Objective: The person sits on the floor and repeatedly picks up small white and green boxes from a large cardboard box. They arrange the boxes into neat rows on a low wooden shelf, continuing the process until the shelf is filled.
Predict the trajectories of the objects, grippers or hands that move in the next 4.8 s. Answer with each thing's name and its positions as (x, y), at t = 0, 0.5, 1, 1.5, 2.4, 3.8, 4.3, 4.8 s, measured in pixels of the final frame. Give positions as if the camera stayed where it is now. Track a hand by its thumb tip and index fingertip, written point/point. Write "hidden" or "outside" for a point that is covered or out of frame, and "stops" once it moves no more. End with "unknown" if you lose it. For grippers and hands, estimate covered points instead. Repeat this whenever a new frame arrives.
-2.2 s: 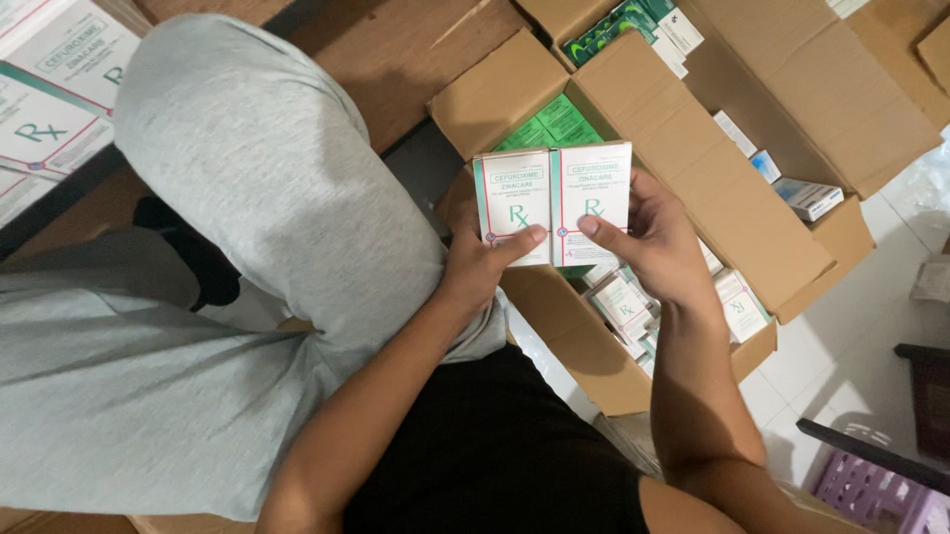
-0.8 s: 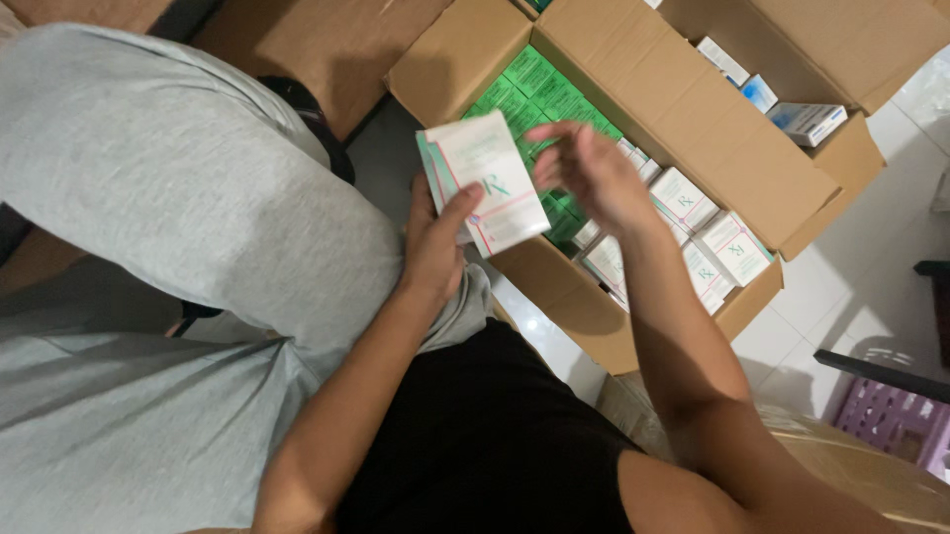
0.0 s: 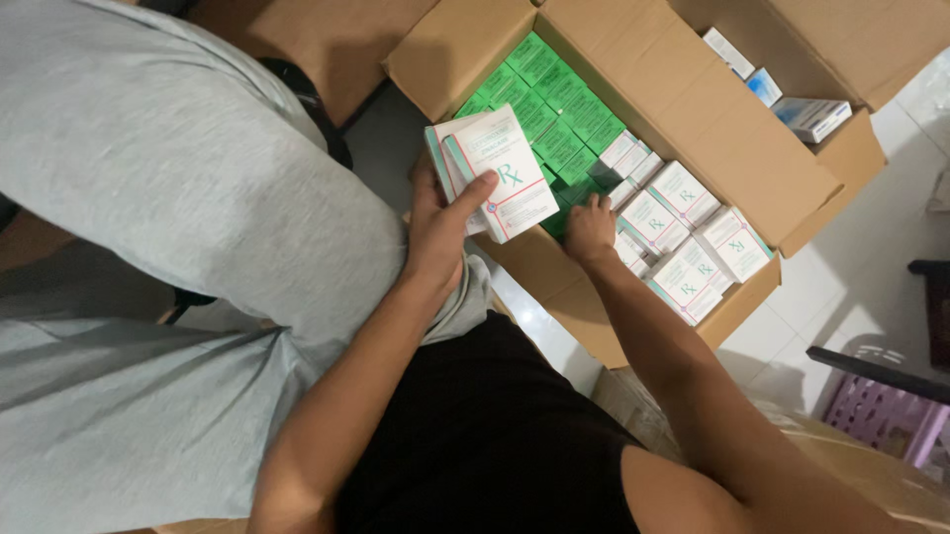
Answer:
white and green Rx medicine box: (448, 171) (449, 167) (429, 166) (434, 159) (468, 165) hidden hidden hidden
white and green Rx medicine box: hidden hidden (603, 78) (538, 137) (538, 217) hidden outside hidden
left hand: (490, 178)/(461, 135) (491, 180)/(465, 137) (476, 177)/(443, 139) (464, 178)/(443, 139) (502, 221)/(480, 179) unknown
right hand: (571, 231)/(577, 216) (564, 232)/(583, 203) (601, 170)/(651, 87) (581, 172)/(611, 95) (562, 162)/(544, 143) unknown

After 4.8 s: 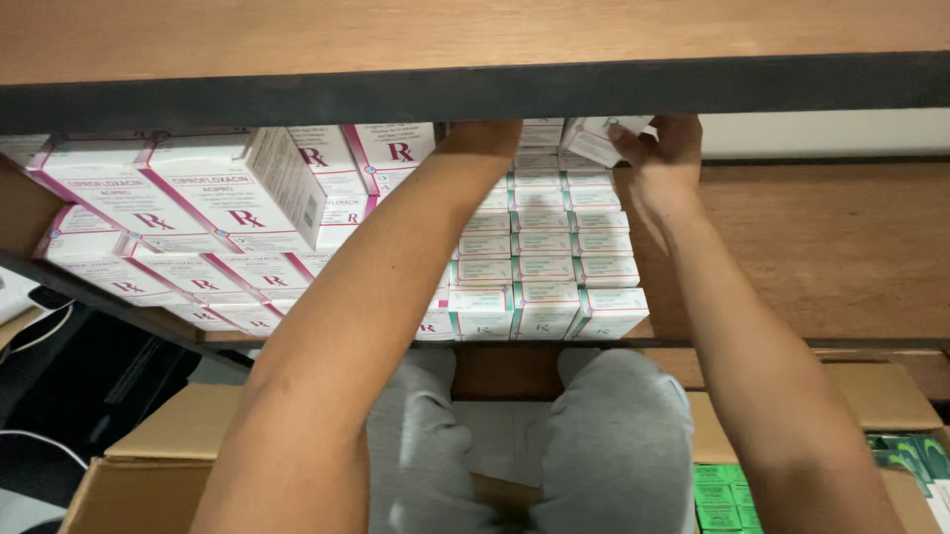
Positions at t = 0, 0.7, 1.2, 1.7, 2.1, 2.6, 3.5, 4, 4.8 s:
white and green Rx medicine box: (601, 139) (574, 141) (585, 140) hidden hidden hidden hidden hidden hidden
left hand: (509, 74)/(505, 68) (519, 85)/(518, 84) (516, 88)/(515, 91) unknown
right hand: (601, 134)/(618, 104) (588, 111)/(603, 96) (593, 125)/(599, 103) (802, 363)/(747, 276) outside outside outside outside outside

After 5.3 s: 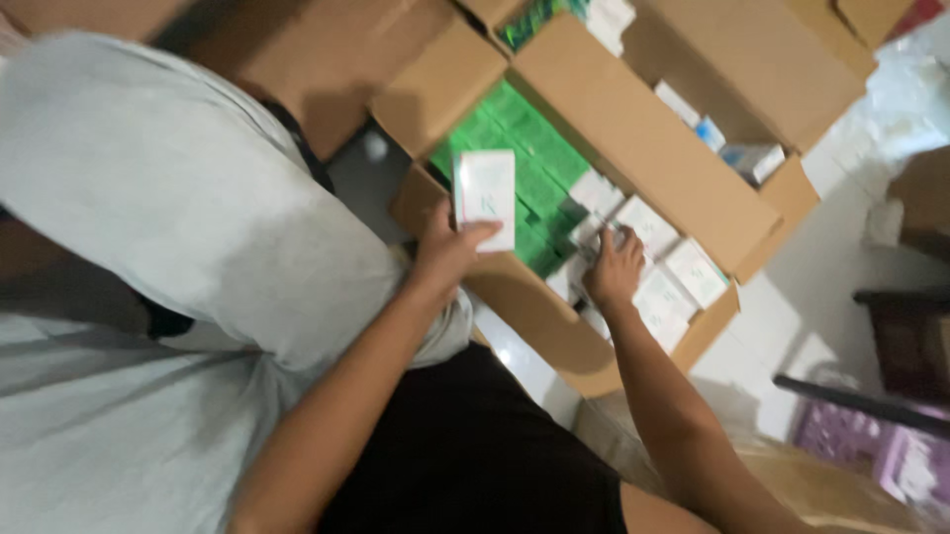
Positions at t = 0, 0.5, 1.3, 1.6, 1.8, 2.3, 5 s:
white and green Rx medicine box: (485, 200) (480, 188) (479, 186) (502, 190) (501, 185) (469, 197) hidden
white and green Rx medicine box: hidden hidden (590, 220) (548, 199) (550, 198) (541, 202) hidden
left hand: (498, 220)/(485, 194) (489, 216)/(480, 184) (488, 211)/(479, 187) (509, 218)/(504, 188) (524, 234)/(511, 187) (515, 234)/(489, 169) unknown
right hand: (601, 261)/(603, 223) (602, 264)/(599, 232) (576, 242)/(603, 203) (539, 189)/(570, 140) (526, 187)/(557, 138) (547, 182)/(562, 122) outside

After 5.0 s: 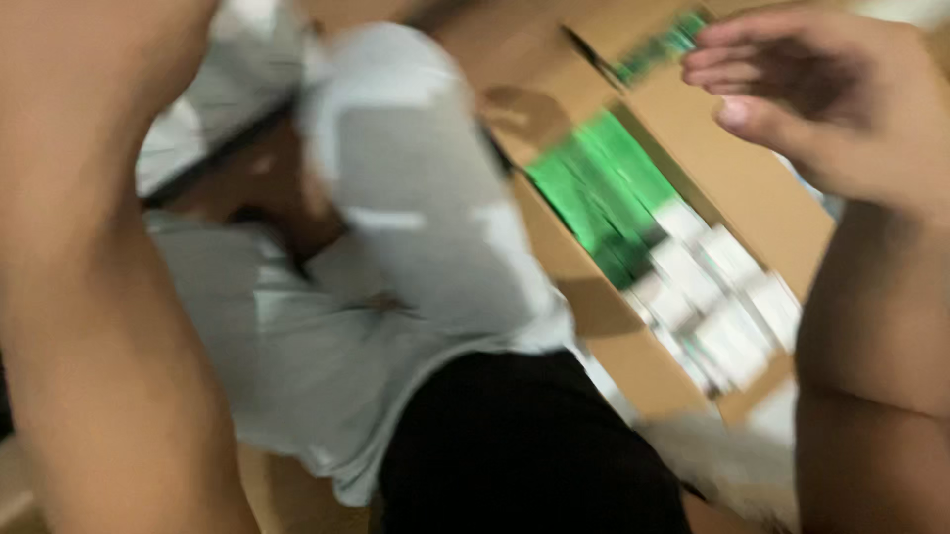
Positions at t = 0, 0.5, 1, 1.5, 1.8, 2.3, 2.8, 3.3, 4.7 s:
white and green Rx medicine box: (775, 309) (825, 337) (755, 274) (675, 265) (667, 261) (704, 264) (681, 288) (653, 258) (679, 249)
white and green Rx medicine box: hidden (844, 344) (844, 344) (844, 344) (844, 344) (844, 344) (844, 344) (769, 359) (809, 250)
left hand: (348, 37)/outside (702, 266)/(692, 230) (684, 298)/(675, 261) (684, 281)/(687, 249) (671, 257)/(653, 223) (672, 281)/(660, 257) (689, 300)/(687, 277) (659, 251)/(658, 245) (671, 265)/(676, 221)
right hand: (735, 111)/(728, 49) (818, 337)/(855, 318) (727, 302)/(774, 268) (676, 295)/(713, 241) (676, 293)/(706, 237) (753, 253)/(756, 242) (746, 260)/(734, 256) (740, 409)/(771, 358) (762, 254)/(826, 200)

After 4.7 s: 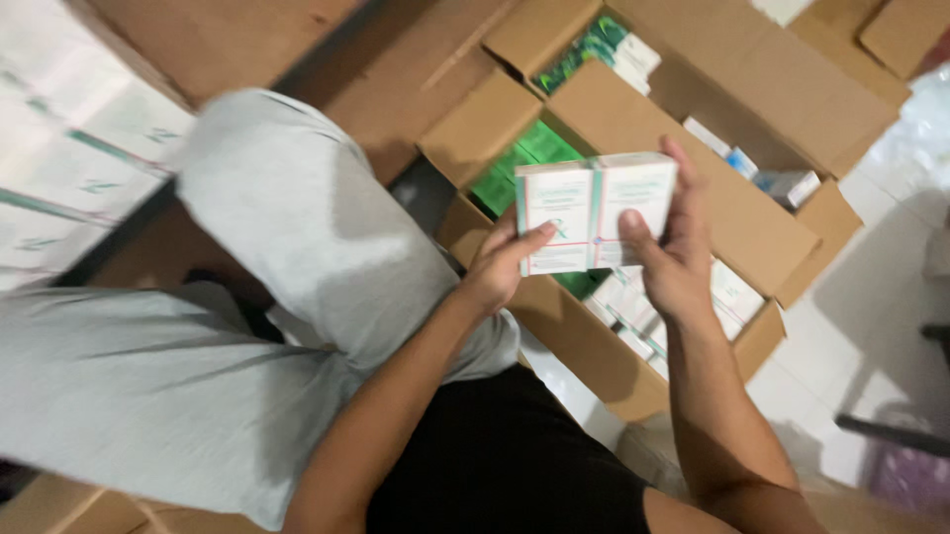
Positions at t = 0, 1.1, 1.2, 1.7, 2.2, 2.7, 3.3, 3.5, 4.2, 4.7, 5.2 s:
white and green Rx medicine box: (555, 218) outside outside hidden hidden hidden hidden hidden hidden hidden hidden
white and green Rx medicine box: (635, 209) outside hidden hidden hidden hidden hidden hidden hidden hidden hidden
white and green Rx medicine box: (674, 222) (674, 222) (674, 222) (674, 222) (674, 222) (674, 222) (674, 222) (638, 208) (477, 204) (450, 202) (434, 206)
left hand: (552, 235)/(553, 188) outside outside outside (79, 33)/outside (512, 240)/(522, 215) (515, 232)/(538, 216) (510, 231)/(533, 215) (519, 244)/(514, 221) (511, 241)/(507, 222) (508, 240)/(509, 222)
right hand: (623, 212)/(673, 148) outside unknown

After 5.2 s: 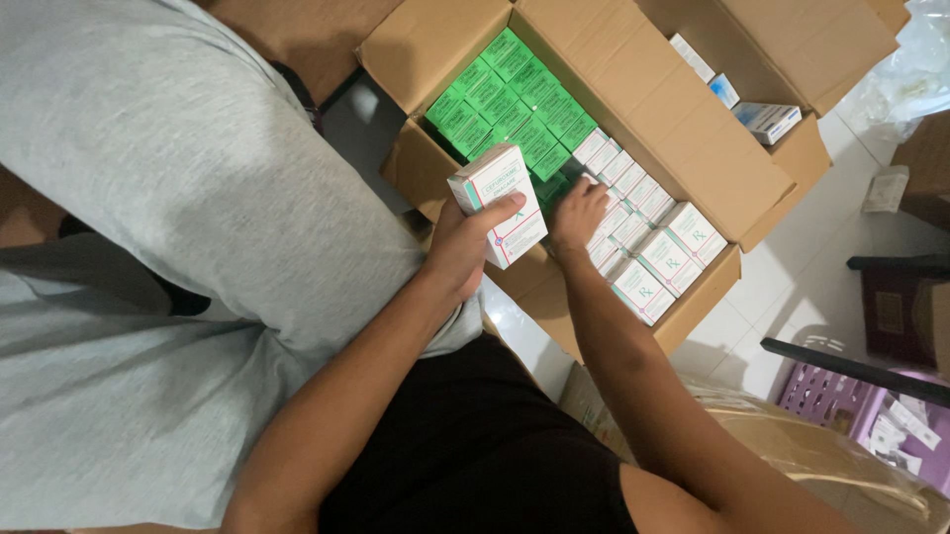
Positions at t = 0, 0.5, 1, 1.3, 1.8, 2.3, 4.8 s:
white and green Rx medicine box: hidden (597, 163) (595, 199) (606, 193) (601, 199) (600, 201) hidden
left hand: (518, 198)/(517, 174) (496, 197)/(485, 162) (527, 209)/(525, 179) (541, 230)/(531, 173) (540, 233)/(530, 168) (537, 226)/(531, 168) unknown
right hand: (572, 196)/(584, 180) (606, 172)/(638, 141) (622, 137)/(620, 107) (633, 133)/(633, 110) (600, 158)/(607, 118) (586, 164)/(602, 131) unknown

